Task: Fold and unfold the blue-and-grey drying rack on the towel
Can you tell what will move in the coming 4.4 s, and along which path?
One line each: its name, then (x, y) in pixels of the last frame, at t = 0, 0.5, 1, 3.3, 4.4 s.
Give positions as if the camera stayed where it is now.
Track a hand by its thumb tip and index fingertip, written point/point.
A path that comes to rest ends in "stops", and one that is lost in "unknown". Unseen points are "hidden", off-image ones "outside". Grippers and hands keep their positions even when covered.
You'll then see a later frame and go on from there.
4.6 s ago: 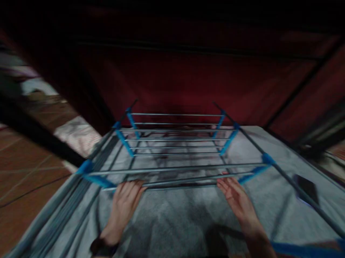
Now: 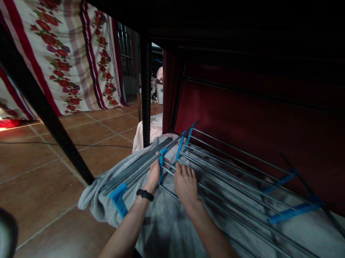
blue-and-grey drying rack: (216, 183) (217, 184) (216, 184) hidden (217, 193)
left hand: (161, 154)/(166, 162) (158, 148)/(164, 161) (159, 148)/(162, 160) unknown
right hand: (179, 174)/(175, 166) (180, 170)/(177, 165) (180, 171)/(176, 163) (183, 219)/(178, 210) (193, 212)/(191, 207)

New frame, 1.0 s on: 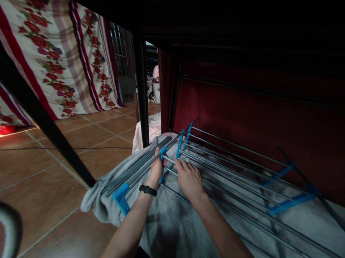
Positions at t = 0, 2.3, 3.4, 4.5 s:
blue-and-grey drying rack: (216, 179) hidden (217, 187) (218, 188)
right hand: (179, 168)/(175, 161) (185, 214)/(179, 206) (195, 207)/(192, 202) (195, 206)/(192, 202)

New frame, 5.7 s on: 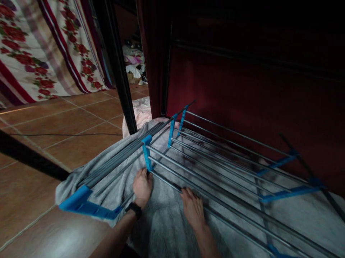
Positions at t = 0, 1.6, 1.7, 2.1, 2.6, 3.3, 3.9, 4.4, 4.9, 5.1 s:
blue-and-grey drying rack: (208, 179) hidden (230, 189) (230, 189) (209, 172) (210, 169) (210, 171) stops
right hand: (184, 195)/(180, 193) (182, 205)/(178, 193) (212, 189)/(202, 174) (209, 138)/(202, 137) (195, 142)/(190, 139) (193, 133)/(194, 133) (193, 135)/(193, 135) stops

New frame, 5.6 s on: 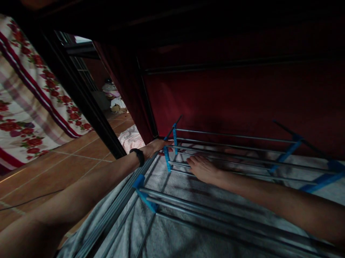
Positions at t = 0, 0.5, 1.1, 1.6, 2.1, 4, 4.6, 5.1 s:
blue-and-grey drying rack: (224, 186) (219, 182) (219, 181) (218, 180) (216, 180) (220, 182) (238, 199) (241, 207)
right hand: (190, 169)/(188, 165) (191, 163)/(191, 163) stops

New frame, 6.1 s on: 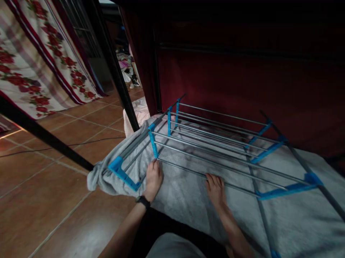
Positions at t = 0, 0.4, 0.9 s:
left hand: (158, 169)/(160, 161) (157, 160)/(156, 157) (157, 160)/(155, 158)
right hand: (208, 181)/(205, 175) (200, 176)/(198, 174) (200, 177)/(198, 175)

